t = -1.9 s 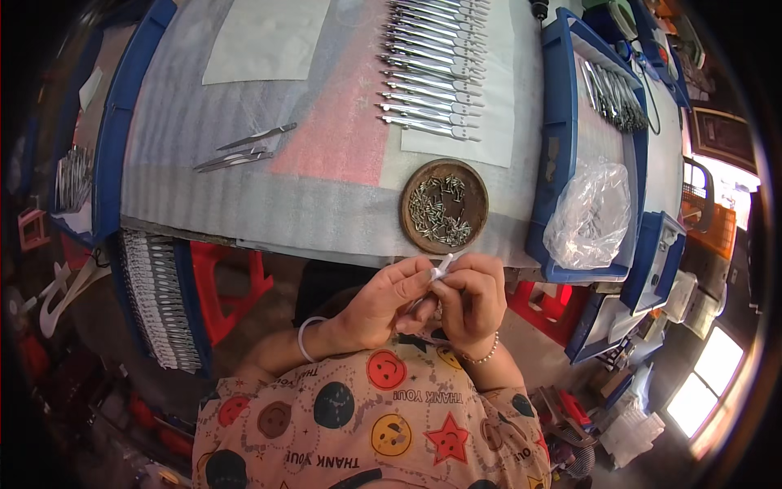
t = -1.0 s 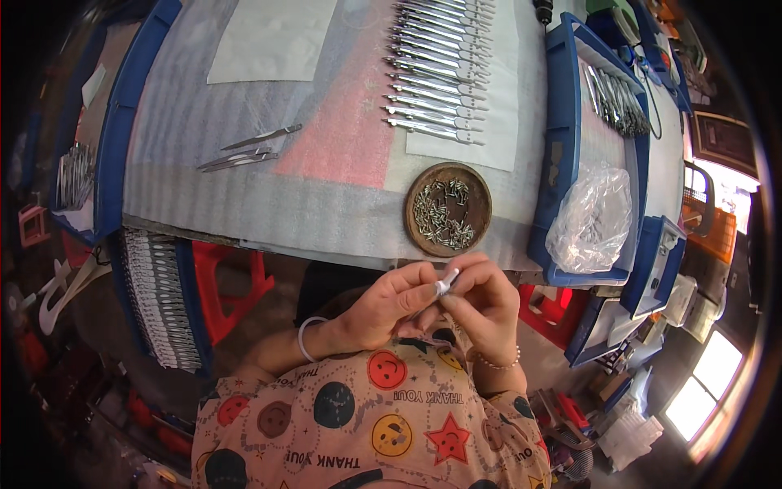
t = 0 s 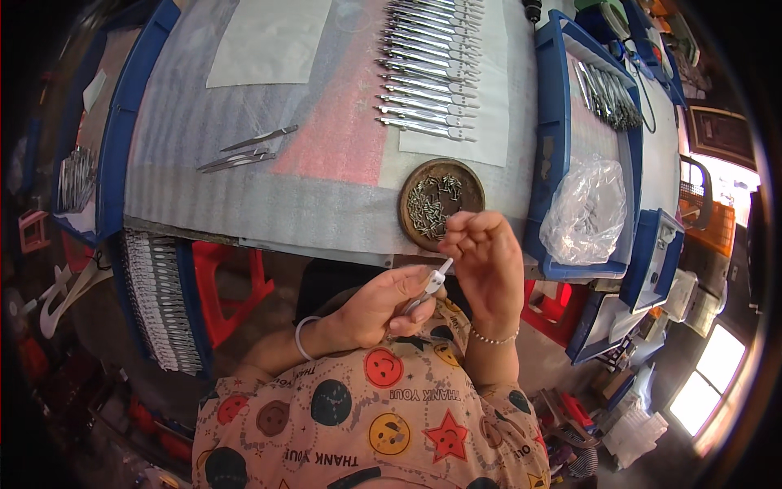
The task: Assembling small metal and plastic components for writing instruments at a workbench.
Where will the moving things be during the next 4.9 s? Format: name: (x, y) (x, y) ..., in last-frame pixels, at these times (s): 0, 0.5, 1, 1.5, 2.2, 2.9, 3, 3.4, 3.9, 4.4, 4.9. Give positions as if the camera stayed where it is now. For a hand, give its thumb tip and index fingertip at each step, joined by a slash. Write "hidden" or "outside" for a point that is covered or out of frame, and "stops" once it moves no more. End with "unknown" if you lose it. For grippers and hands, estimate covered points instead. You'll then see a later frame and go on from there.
metal drawing compass with white head: (426, 291) (422, 309) (429, 301) (412, 296) (443, 126) (428, 81) (428, 83) (429, 84) hidden hidden hidden
slim metal compass leg: (260, 137) (260, 137) (260, 137) (260, 137) (260, 137) (260, 137) (260, 137) (260, 137) (260, 137) (273, 134) (310, 214)
left hand: (421, 271)/(439, 291) (431, 277)/(444, 299) (435, 269)/(450, 295) (416, 259)/(441, 264) (344, 245)/(371, 219) (369, 282)/(391, 266) (371, 282)/(392, 266) (295, 217)/(372, 209) (306, 222)/(326, 196) (282, 131)/(271, 126) (291, 202)/(275, 180)
right hand: (495, 233)/(475, 225) (486, 208)/(466, 228) (498, 209)/(479, 230) (449, 309)/(432, 275) (496, 140)/(496, 135) (463, 98)/(462, 87) (463, 98)/(462, 87) (468, 96)/(466, 80) (438, 283)/(439, 286) (394, 318)/(397, 312) (383, 293)/(379, 271)

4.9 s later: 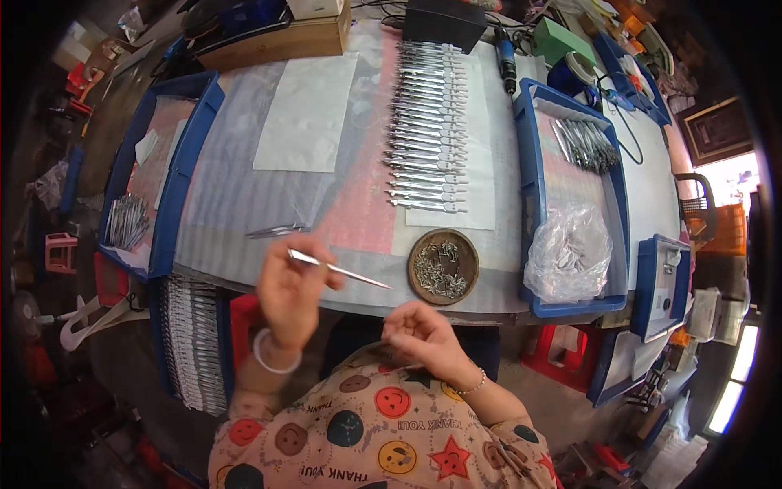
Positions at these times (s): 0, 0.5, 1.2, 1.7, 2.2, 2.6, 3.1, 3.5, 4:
slim metal compass leg: (336, 269) (388, 334) (399, 350) (409, 338) (368, 289) (370, 305) (383, 309) (388, 320) (395, 314)
slim metal compass leg: hidden hidden hidden hidden (614, 149) (614, 149) (572, 198) (535, 236) (491, 276)
left hand: (322, 261)/(311, 245) (385, 348)/(381, 329) (403, 357)/(400, 354) (409, 347)/(409, 342) (353, 301)/(353, 292) (366, 301)/(371, 296) (378, 302)/(385, 307) (389, 315)/(394, 296) (392, 311)/(400, 302)
right hand: (394, 335)/(391, 319) (424, 316)/(420, 309) (406, 326)/(402, 328) (416, 315)/(414, 317) (573, 455)/(522, 481) (527, 431)/(481, 446) (558, 128)/(559, 121) (550, 126)/(552, 124) (486, 297)/(481, 282)

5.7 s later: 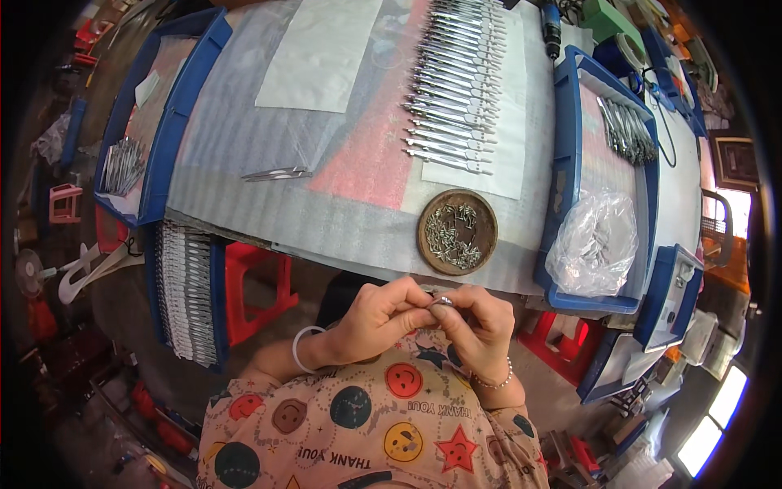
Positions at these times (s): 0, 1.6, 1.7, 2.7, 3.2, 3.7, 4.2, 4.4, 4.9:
slim metal compass leg: (425, 306) (455, 320) (456, 320) (445, 313) (448, 330) (443, 335) (464, 335) (456, 335) (445, 344)
slim metal compass leg: (442, 302) (456, 322) (457, 322) (481, 324) (483, 346) (469, 351) (477, 343) (465, 342) (451, 348)
white plastic compass head: hidden hidden hidden hidden hidden (599, 235) (502, 308) (489, 307) (476, 316)
left hand: (428, 313)/(425, 308) (479, 307)/(470, 306) (481, 306)/(471, 306) (467, 266)/(475, 295) (459, 309)/(465, 336) (457, 312)/(462, 338) (470, 309)/(485, 342) (464, 309)/(479, 340) (458, 309)/(473, 337)
right hand: (437, 306)/(442, 301) (488, 275)/(487, 285) (489, 276)/(489, 286) (483, 279)/(482, 288) (595, 239)/(599, 237) (596, 236)/(602, 233) (514, 313)/(507, 300) (502, 310)/(493, 297) (491, 315)/(480, 305)

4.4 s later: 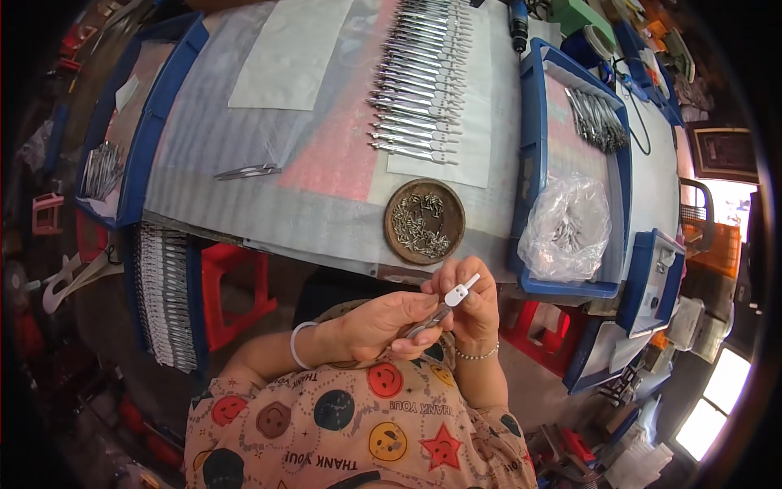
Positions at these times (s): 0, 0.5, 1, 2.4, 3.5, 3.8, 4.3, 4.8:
slim metal compass leg: (426, 323) (415, 332) (411, 328) (388, 297) (396, 299) (393, 305) (398, 304) (398, 300)
slim metal compass leg: (430, 324) (419, 333) (415, 329) (392, 297) (399, 300) (395, 306) (401, 305) (400, 301)
white plastic compass head: (458, 293) (445, 302) (441, 300) (403, 273) (409, 281) (409, 284) (417, 280) (415, 275)
left hand: (433, 297)/(450, 327) (426, 297)/(444, 325) (425, 296)/(440, 324) (390, 267)/(408, 290) (397, 272)/(415, 299) (398, 272)/(415, 299) (402, 271)/(422, 296) (400, 268)/(416, 289)
right hand: (471, 296)/(462, 283) (460, 300)/(448, 291) (511, 244)/(486, 254) (444, 232)/(445, 218) (441, 223)/(445, 219) (442, 227)/(445, 209) (457, 229)/(456, 214) (422, 292)/(426, 287)

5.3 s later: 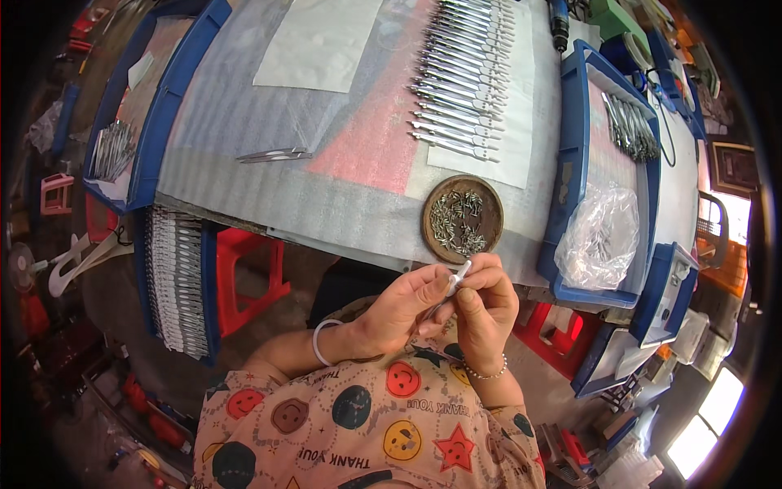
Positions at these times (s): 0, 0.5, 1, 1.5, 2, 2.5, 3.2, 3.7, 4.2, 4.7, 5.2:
slim metal compass leg: (437, 306) (434, 313) (432, 306) (430, 300) (422, 294) (425, 293) (429, 295) (430, 325) (434, 319) (439, 314) (432, 305)
slim metal compass leg: (440, 307) (437, 305) (435, 303) (432, 301) (425, 296) (427, 294) (431, 297) (434, 303) (438, 310) (441, 316) (434, 306)
white plastic compass head: (456, 280) (452, 290) (455, 280) (446, 277) (440, 272) (440, 268) (447, 271) (459, 301) (459, 299) (458, 297) (453, 285)
left hand: (441, 272)/(455, 291) (444, 282)/(458, 289) (443, 281)/(459, 292) (430, 268)/(449, 292) (423, 265)/(443, 287) (424, 259)/(444, 280) (432, 267)/(441, 288) (451, 290)/(456, 312) (463, 298)/(470, 306) (454, 276)/(465, 303) (443, 270)/(455, 298)
right hand: (462, 289)/(466, 287) (452, 295)/(452, 271) (451, 286)/(448, 276) (481, 248)/(490, 235) (482, 230)/(486, 227) (465, 277)/(468, 279) (454, 286)/(460, 265) (502, 228)/(490, 233) (505, 235)/(496, 240) (508, 227)/(499, 230) (491, 236)/(487, 229)

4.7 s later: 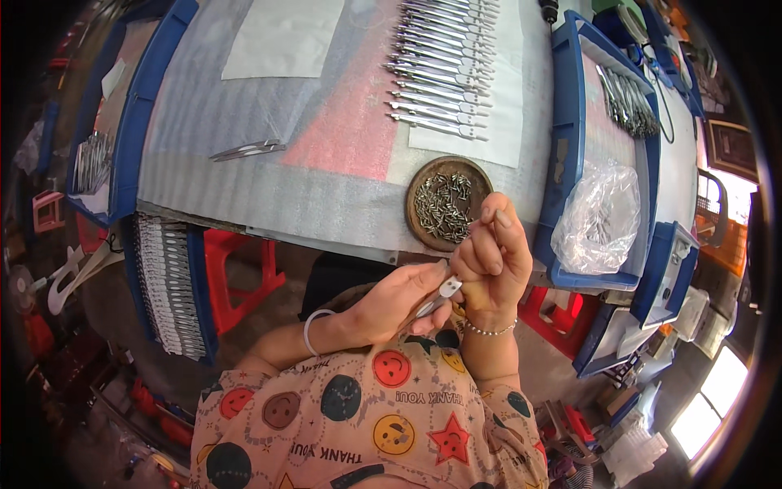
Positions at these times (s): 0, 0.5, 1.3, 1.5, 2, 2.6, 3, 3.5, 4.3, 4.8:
slim metal compass leg: (429, 307) (421, 297) (378, 312) (381, 276) (429, 103) (431, 97) stops
slim metal compass leg: (431, 309) (424, 298) (381, 315) (384, 279) (430, 106) (431, 100) (433, 94) stops
white plastic compass head: (450, 287) (444, 274) hidden hidden hidden hidden (475, 98) stops
slim metal compass leg: (248, 152) (248, 152) (248, 152) (248, 152) (248, 152) (248, 152) (248, 152) (266, 143) (405, 288) (406, 319)
left hand: (443, 266)/(457, 293) (432, 259)/(447, 288) (418, 265)/(447, 266) (386, 227)/(417, 214) (322, 250)/(344, 218) (323, 252)/(343, 229) (262, 179)/(266, 152) (254, 150)/(261, 135) (394, 295)/(393, 287) (412, 307)/(411, 306)
right hand: (500, 212)/(490, 216) (481, 222)/(477, 215) (442, 314)/(426, 283) (460, 269)/(445, 247) (469, 109)/(468, 99) (471, 97)/(470, 90) (476, 180)/(468, 152) (410, 301)/(408, 282) (440, 277)/(438, 266) (416, 281)/(412, 279)

